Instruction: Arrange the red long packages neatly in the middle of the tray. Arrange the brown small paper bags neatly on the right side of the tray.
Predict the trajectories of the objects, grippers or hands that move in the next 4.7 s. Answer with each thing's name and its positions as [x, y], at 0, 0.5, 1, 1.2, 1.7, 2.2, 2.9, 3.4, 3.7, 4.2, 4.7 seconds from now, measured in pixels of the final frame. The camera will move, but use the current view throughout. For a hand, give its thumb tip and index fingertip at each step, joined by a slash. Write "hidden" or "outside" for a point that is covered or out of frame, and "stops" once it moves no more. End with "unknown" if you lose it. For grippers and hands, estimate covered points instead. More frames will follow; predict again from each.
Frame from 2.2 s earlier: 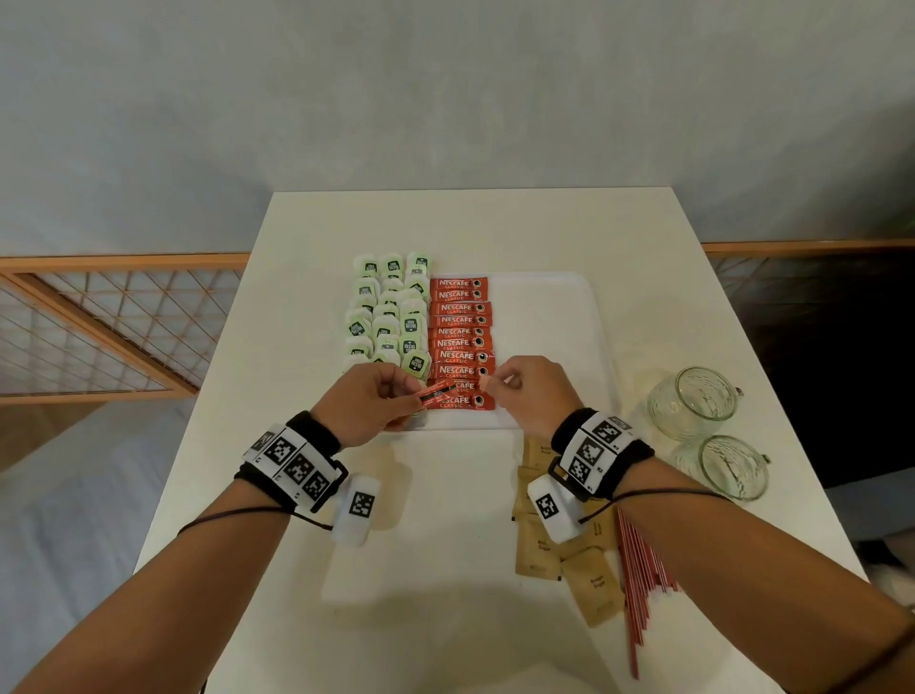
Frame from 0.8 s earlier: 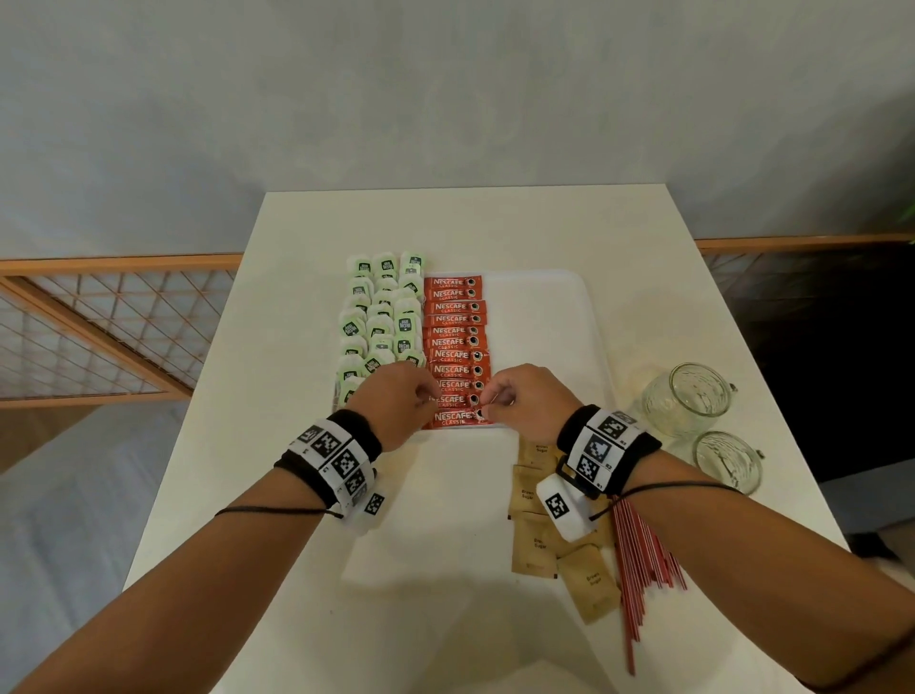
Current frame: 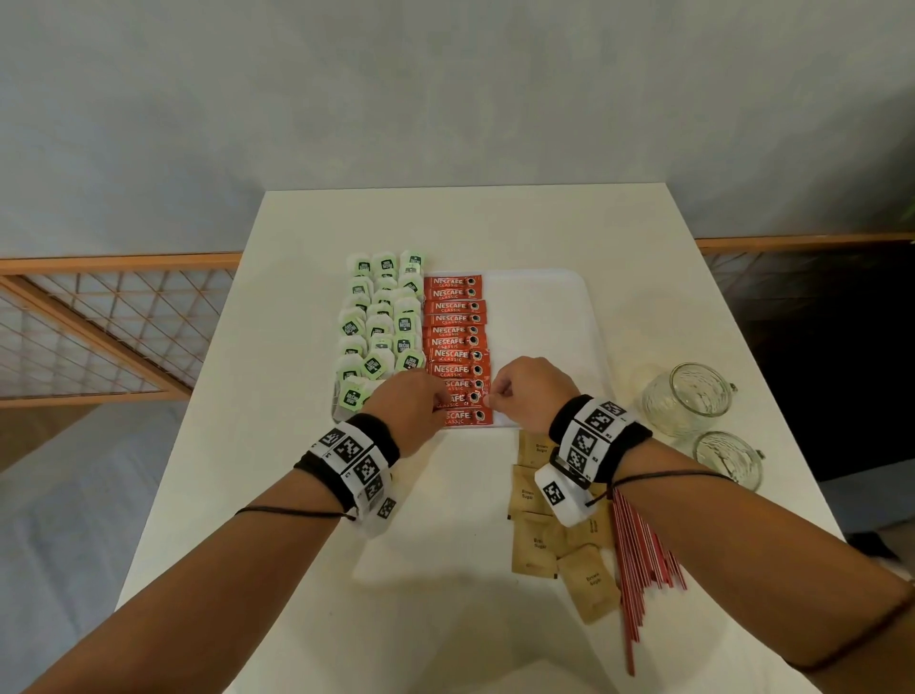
red Nescafe sachet: [462, 416] [482, 416] [460, 412] stops
brown sugar packet: hidden hidden hidden hidden hidden hidden hidden hidden [513, 411] [520, 349] [510, 292]
brown sugar packet: hidden hidden hidden hidden hidden hidden [518, 476] [515, 467] [507, 467] [482, 428] [466, 348]
brown sugar packet: hidden hidden hidden hidden hidden hidden hidden hidden [473, 423] [444, 392] [431, 314]
left hand: [451, 406]/[447, 407] [491, 415]/[486, 404] [549, 473]/[538, 433] [553, 497]/[541, 453] [532, 509]/[519, 477] [510, 455]/[499, 455] [531, 431]/[537, 424] [520, 437]/[520, 414] [507, 450]/[508, 424] [470, 409]/[470, 389] [459, 331]/[459, 320]
right hand: [484, 397]/[496, 408] [532, 401]/[535, 393] [591, 462]/[567, 405] [588, 461]/[565, 413] [577, 469]/[563, 436] [565, 468]/[562, 445] [523, 440]/[521, 412] [521, 432]/[519, 416] [526, 424]/[535, 435] [534, 351]/[526, 355] [519, 291]/[518, 299]

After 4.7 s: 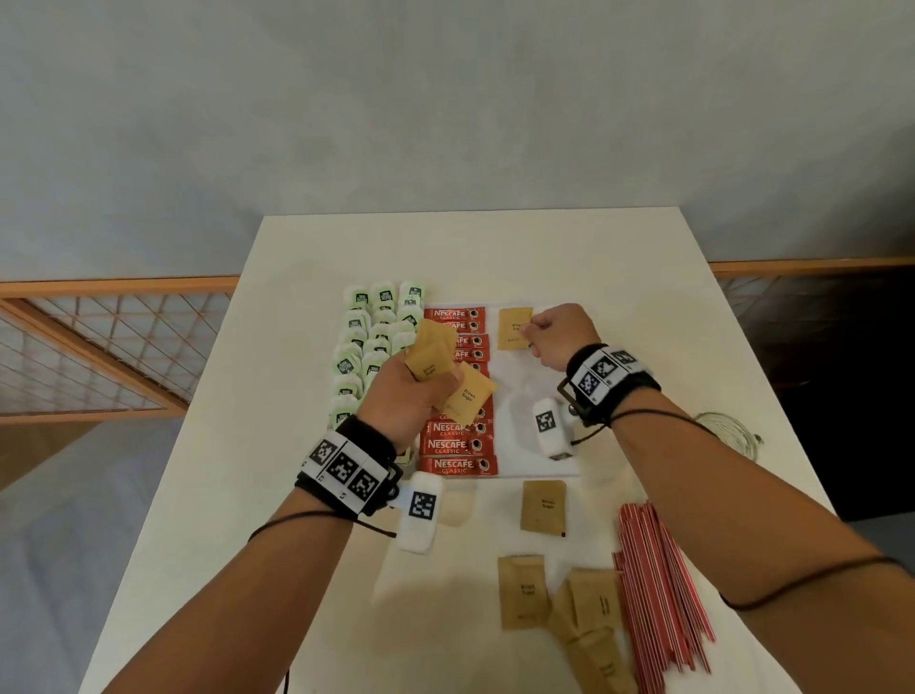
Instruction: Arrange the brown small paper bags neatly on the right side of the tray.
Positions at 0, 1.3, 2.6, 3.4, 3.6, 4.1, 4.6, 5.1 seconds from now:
brown sugar packet: [515, 328] [499, 315] stops
brown sugar packet: [466, 393] [465, 353] [526, 319] stops
brown sugar packet: [429, 356] [426, 316] [451, 305] [467, 318] [482, 320] [505, 330] [509, 349] [522, 340]
brown sugar packet: hidden hidden [463, 342] [468, 354] [471, 357] [446, 330] [465, 355] [454, 358]
left hand: [459, 375]/[459, 362] [452, 342]/[453, 337] [460, 321]/[463, 323] [469, 332]/[467, 333] [471, 336]/[479, 338] [475, 329]/[476, 328] [498, 363]/[491, 370] [459, 374]/[476, 343]
right hand: [524, 325]/[523, 334] [496, 317]/[492, 354] [546, 316]/[551, 333] [503, 301]/[504, 326] [486, 328]/[496, 341] [511, 346]/[498, 335] [514, 344]/[512, 349] [537, 338]/[532, 347]

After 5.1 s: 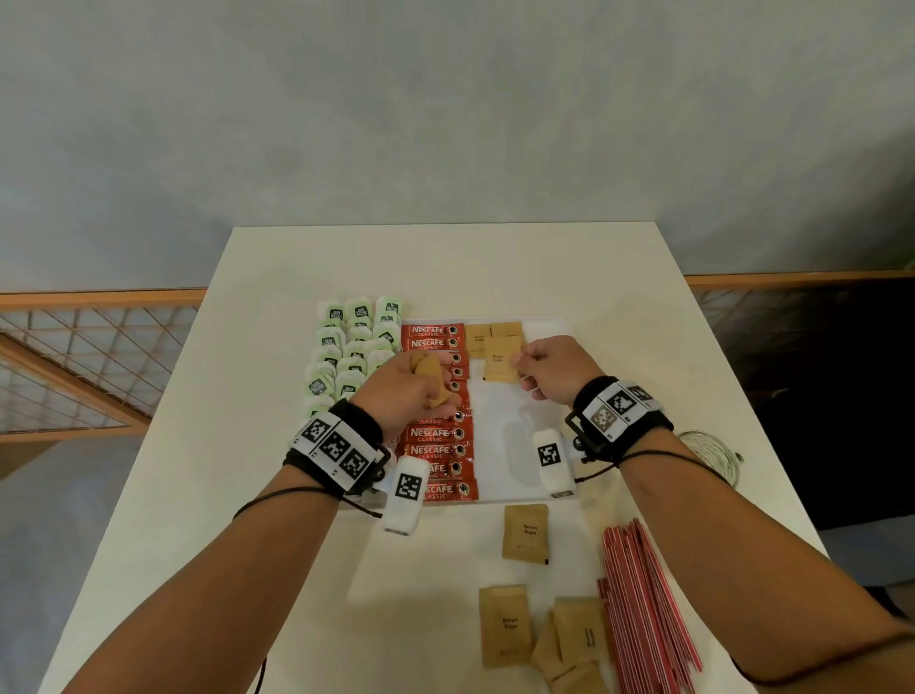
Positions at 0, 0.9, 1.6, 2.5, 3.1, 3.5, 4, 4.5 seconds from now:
brown sugar packet: [502, 359] [481, 368] [483, 360] stops
brown sugar packet: [432, 378] [440, 363] [448, 371] [506, 358] [513, 357] stops
brown sugar packet: hidden [409, 356] [418, 361] [443, 368] [456, 374] [463, 376] [476, 380] [486, 382]
left hand: [437, 395]/[454, 362] [440, 360]/[435, 363] [445, 374]/[444, 364] [460, 390]/[464, 373] [454, 389]/[453, 369] [453, 375]/[461, 364] [463, 378]/[469, 370] [449, 390]/[450, 383]
right hand: [517, 356]/[512, 365] [489, 367]/[498, 374] [500, 358]/[510, 373] [521, 349]/[519, 355] [525, 352]/[528, 361] [525, 343]/[528, 355] [489, 374]/[497, 393] [501, 377]/[512, 396]

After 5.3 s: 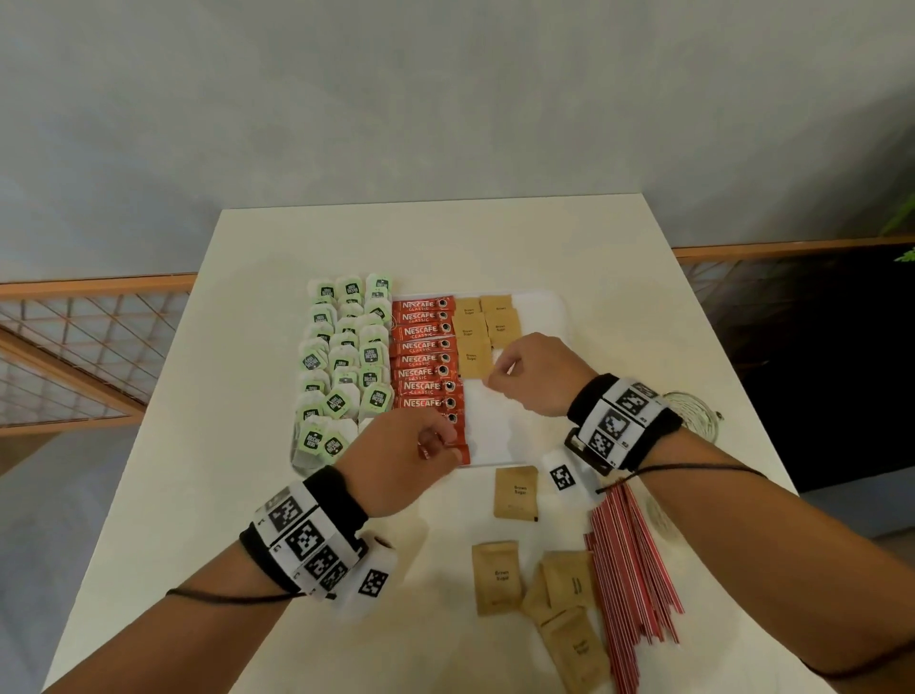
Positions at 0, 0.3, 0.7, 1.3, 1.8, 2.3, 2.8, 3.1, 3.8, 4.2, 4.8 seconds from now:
brown sugar packet: [568, 578] [568, 578] [568, 578] [568, 578] [568, 578] [568, 578] [565, 580] [556, 570] [518, 492] [509, 444] [514, 350]
brown sugar packet: [536, 598] [536, 598] [536, 598] [536, 598] [536, 598] [536, 598] [536, 598] [544, 606] [496, 516] [478, 459] [466, 378]
brown sugar packet: [515, 492] [515, 492] [519, 498] [516, 500] [524, 516] [511, 515] [519, 531] [539, 540] [479, 466] [461, 419] [445, 353]
brown sugar packet: [497, 577] [497, 577] [500, 579] [475, 493] [462, 482] [482, 490] hidden hidden hidden hidden hidden
left hand: [459, 452]/[454, 443] [502, 537]/[488, 511] [512, 594]/[488, 545] [480, 507]/[487, 508] [479, 505]/[491, 508] [495, 526]/[523, 497] [523, 561]/[522, 557] [545, 601]/[531, 560] [505, 493]/[503, 484] [488, 442]/[486, 428] [463, 375]/[475, 366]
right hand: [485, 375]/[500, 382] [510, 461]/[557, 478] [507, 493]/[553, 490] [518, 494]/[548, 516] [517, 515]/[554, 501] [518, 514]/[521, 502] [565, 588]/[552, 537] [559, 601]/[564, 555] [532, 499]/[539, 500] [522, 442]/[547, 466] [528, 347]/[544, 369]

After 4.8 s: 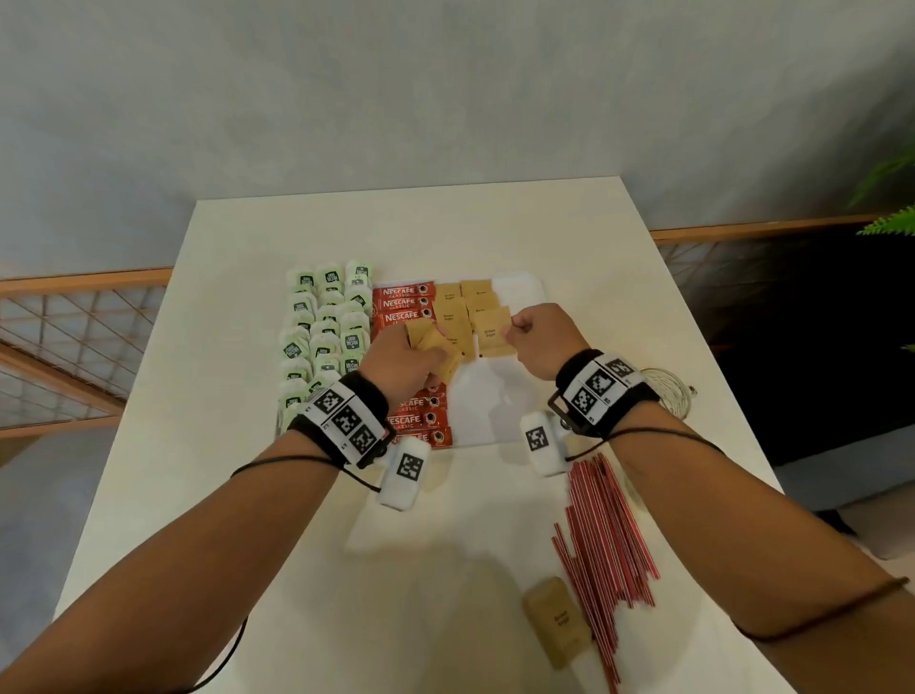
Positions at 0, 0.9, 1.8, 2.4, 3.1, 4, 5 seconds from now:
brown sugar packet: [445, 359] [452, 343] [465, 344] [459, 368] stops
brown sugar packet: [425, 336] [433, 325] [413, 321] [416, 329] [454, 332] [494, 361] [493, 356]
brown sugar packet: hidden hidden hidden [387, 320] [421, 328] [439, 351] [468, 386]
left hand: [443, 357]/[454, 347] [442, 353]/[445, 350] [422, 320]/[430, 321] [417, 333]/[425, 332] [451, 341]/[457, 335] [437, 344]/[445, 343] [447, 365]/[451, 362]
right hand: [507, 329]/[523, 350] [502, 335]/[516, 345] [478, 338]/[504, 362] [469, 360]/[487, 375] [467, 329]/[477, 355] [498, 348]/[507, 350] [473, 376]/[489, 392]

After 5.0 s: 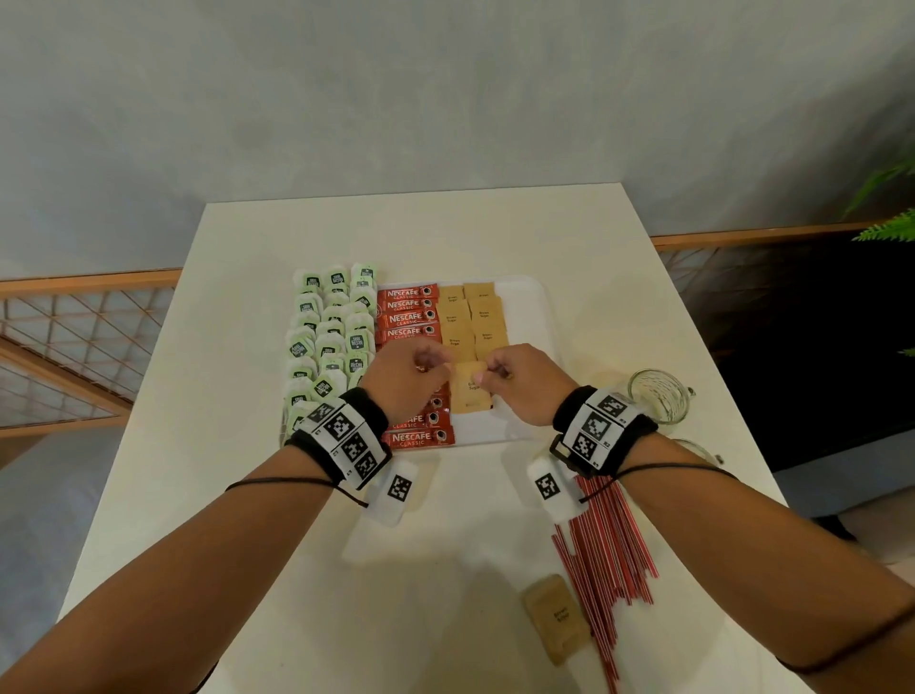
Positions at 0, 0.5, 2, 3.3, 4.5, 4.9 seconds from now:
brown sugar packet: [470, 386] [466, 400] stops
brown sugar packet: [556, 618] [556, 618] [545, 579] [502, 393] stops
left hand: [449, 366]/[453, 363] [430, 393]/[435, 391] [539, 590]/[530, 577] [463, 406]/[462, 377] [460, 406]/[465, 375] [463, 388]/[463, 367]
right hand: [475, 376]/[491, 392] [472, 388]/[484, 387] [554, 511]/[542, 505] [513, 382]/[525, 399] [507, 385]/[509, 361] [505, 386]/[518, 372]

